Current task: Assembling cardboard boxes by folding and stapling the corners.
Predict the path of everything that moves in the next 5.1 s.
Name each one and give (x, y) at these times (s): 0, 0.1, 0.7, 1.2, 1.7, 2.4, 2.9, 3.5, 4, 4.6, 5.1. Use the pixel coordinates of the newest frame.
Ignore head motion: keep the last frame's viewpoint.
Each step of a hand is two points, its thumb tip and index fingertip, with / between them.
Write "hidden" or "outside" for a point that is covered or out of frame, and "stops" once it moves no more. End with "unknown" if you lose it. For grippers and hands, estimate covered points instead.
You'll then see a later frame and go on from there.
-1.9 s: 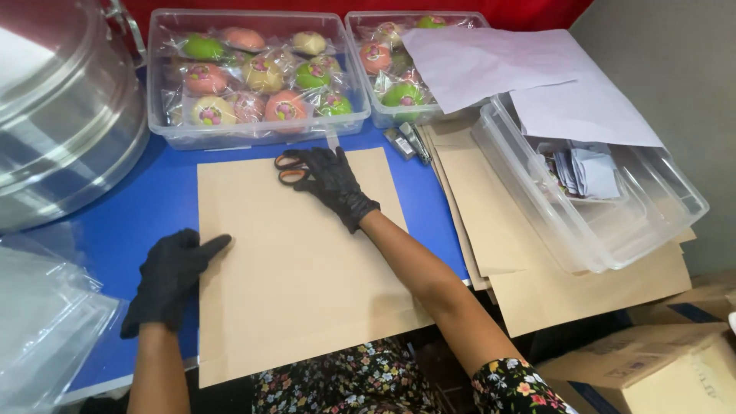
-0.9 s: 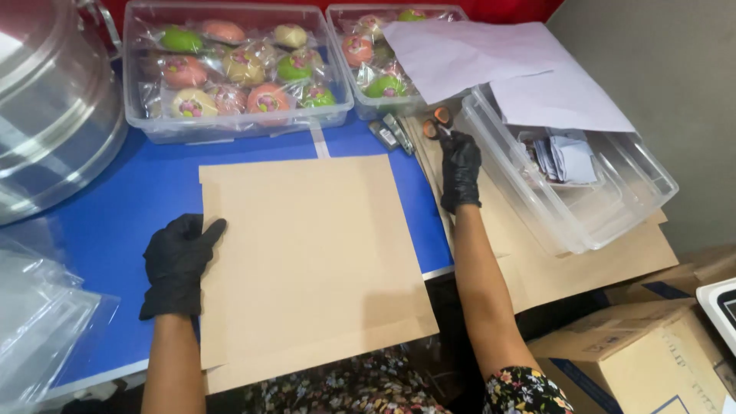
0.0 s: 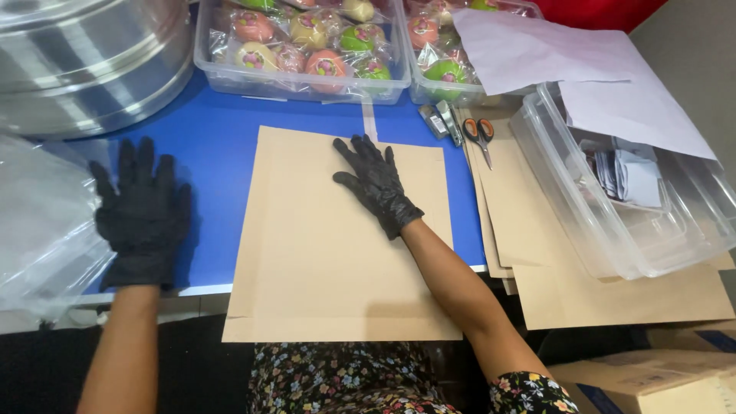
brown cardboard box blank: (345, 236) (344, 235) (344, 235) (354, 248) (353, 252) (349, 258) (349, 254) (351, 253) (353, 254) (352, 255) (353, 247)
stack of clear plastic bags: (48, 224) (17, 224) (32, 188) (77, 223) stops
left hand: (186, 189)/(169, 156) (152, 197)/(124, 171) (112, 224)/(114, 185) (330, 169)/(321, 137) (318, 161)/(318, 149) (341, 182)/(338, 165) (338, 185)/(339, 170) (333, 177)/(334, 165) (427, 171)/(429, 141) (342, 164)/(341, 156) (343, 160)/(341, 153)
right hand: (335, 174)/(337, 142) (335, 174)/(336, 141) (334, 175)/(336, 144) (347, 169)/(339, 144) (370, 154)/(383, 151) (349, 172)/(342, 159) (351, 176)/(340, 157) (355, 172)/(348, 158) (369, 151)/(362, 150) (356, 153)/(358, 154) (411, 144)/(420, 125)

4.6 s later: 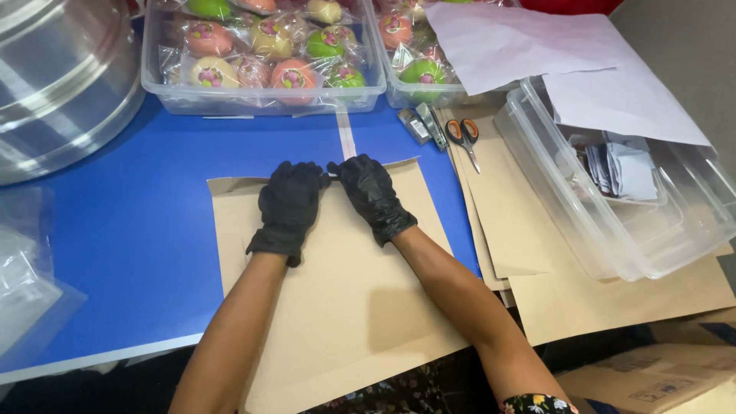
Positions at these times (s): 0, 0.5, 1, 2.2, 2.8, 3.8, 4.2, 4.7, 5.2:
brown cardboard box blank: (336, 279) (336, 273) (332, 271) (342, 267) (341, 265) (333, 266) (338, 267) (338, 270) (353, 258)
left hand: (318, 182)/(317, 173) (318, 179)/(316, 172) (321, 170)/(316, 166) (328, 176)/(339, 149) (315, 168)/(326, 146) (250, 172)/(240, 161) stops
right hand: (332, 170)/(335, 170) (389, 158)/(397, 136) (400, 154)/(409, 138) (401, 162)/(408, 144) (384, 159)/(389, 144) (382, 155)/(383, 140) (273, 190)/(273, 177) (254, 286)/(244, 302) (291, 395)/(252, 399)

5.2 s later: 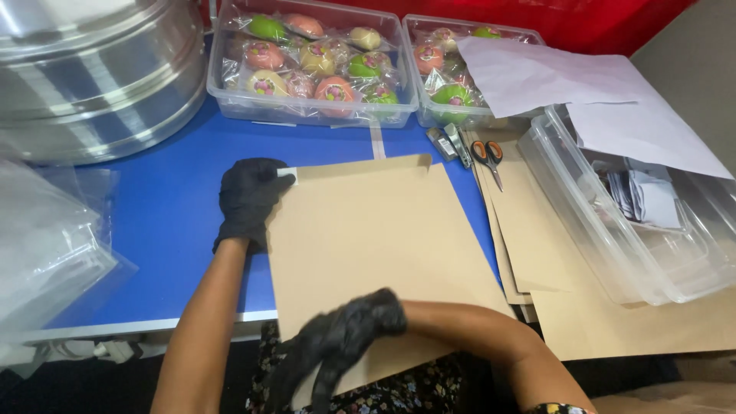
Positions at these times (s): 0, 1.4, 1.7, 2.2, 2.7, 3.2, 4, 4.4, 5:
brown cardboard box blank: (377, 265) (368, 277) (359, 269) (364, 271) (359, 269) (361, 276) (355, 282) stops
left hand: (288, 177)/(284, 169) (284, 182)/(284, 179) (281, 178)/(277, 163) (279, 182)/(286, 180) (276, 180)/(280, 175) (286, 182)/(292, 181) (339, 210)/(325, 184) (351, 204)/(323, 174) (353, 215)/(336, 178)
right hand: (313, 387)/(276, 387) (409, 170)/(414, 163) (415, 170)/(412, 156) (425, 163)/(422, 160) (432, 173)/(428, 153) (413, 176)/(414, 172) (397, 182)/(400, 171) (371, 193)/(375, 166) (347, 202)/(340, 182)

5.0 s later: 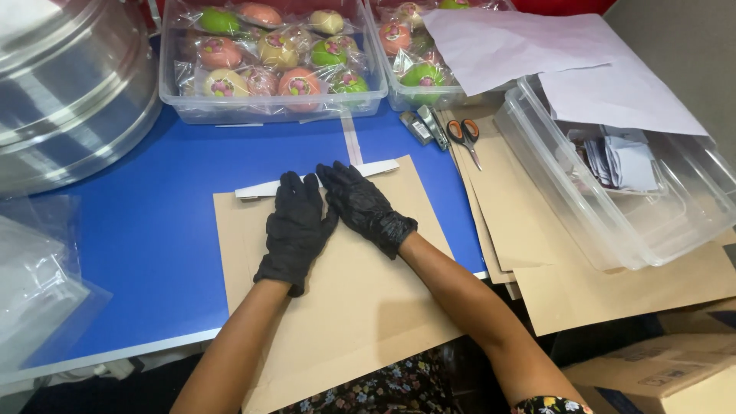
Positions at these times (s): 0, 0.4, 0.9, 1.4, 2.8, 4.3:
brown cardboard box blank: (338, 276) (339, 275) (337, 278) (332, 270) (341, 290) (319, 240)
left hand: (334, 212)/(311, 176) (327, 215)/(294, 175) (309, 200)/(287, 172) (238, 237)/(226, 253) (267, 194)/(255, 190) (215, 167)/(213, 163)
right hand: (326, 199)/(317, 178) (324, 206)/(328, 162) (353, 186)/(361, 141) (374, 182)/(368, 164) (406, 173)/(411, 154) (400, 165)/(395, 162)

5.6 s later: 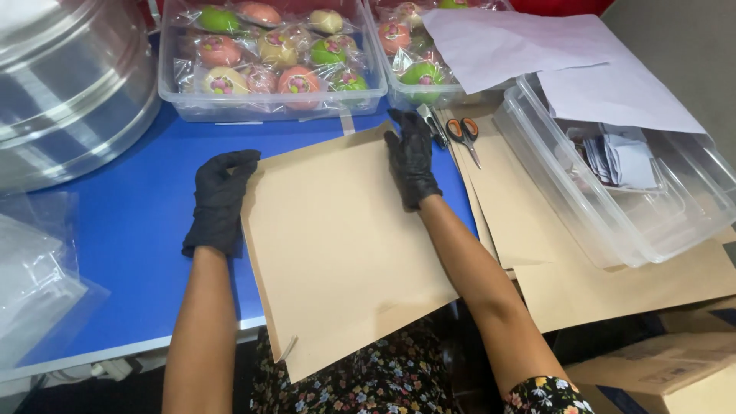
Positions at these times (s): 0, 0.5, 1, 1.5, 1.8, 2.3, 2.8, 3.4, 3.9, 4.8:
brown cardboard box blank: (345, 241) (346, 257) (363, 260) (378, 265) (380, 264) (379, 259) (370, 259) (373, 264) (380, 259) (382, 258)
small metal stapler: (432, 124) (432, 124) (432, 124) (432, 124) (432, 124) (432, 124) (432, 124) (431, 116) (430, 112) (373, 172)
left hand: (256, 162)/(252, 152) (245, 159)/(248, 148) (265, 165)/(262, 141) (274, 178)/(264, 167) (282, 170)/(272, 167) (280, 164)/(270, 161) (278, 164)/(266, 160) (272, 163)/(260, 158) (277, 162)/(268, 161) (278, 164)/(268, 163)
right hand: (382, 132)/(381, 115) (372, 144)/(368, 134) (268, 198)/(275, 158) (282, 173)/(285, 164) (283, 177)/(285, 167) (295, 205)/(293, 181) (399, 144)/(391, 126) (428, 130)/(423, 122) (427, 122)/(441, 117) (372, 187)/(357, 145)

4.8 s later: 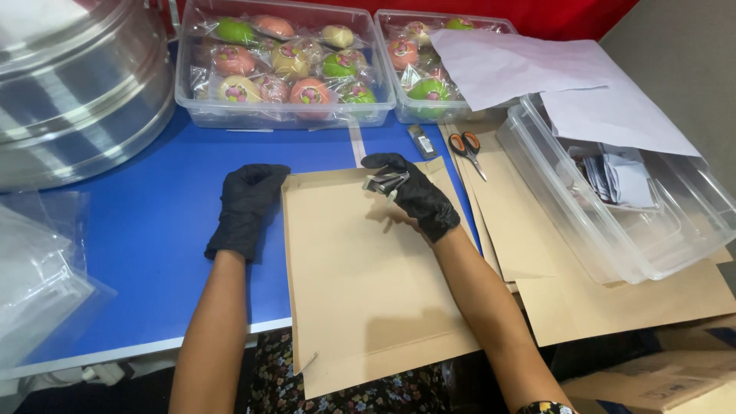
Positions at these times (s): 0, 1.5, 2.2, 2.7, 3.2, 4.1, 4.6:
brown cardboard box blank: (385, 267) (385, 267) (389, 271) (388, 267) (398, 275) (404, 274) (407, 273)
small metal stapler: (388, 183) (360, 185) (322, 179) (335, 174) (329, 180) (326, 170) (331, 161)
left hand: (288, 171)/(278, 169) (290, 165)/(277, 165) (290, 168)/(281, 170) (292, 168)/(283, 167) (302, 175)/(294, 174) (305, 181)/(287, 145) (306, 180)/(277, 139)
right hand: (382, 196)/(368, 156) (346, 199)/(358, 167) (323, 162)/(331, 168) (310, 166)/(336, 164) (316, 195)/(328, 182) (301, 186)/(312, 170) (314, 171)/(320, 169)

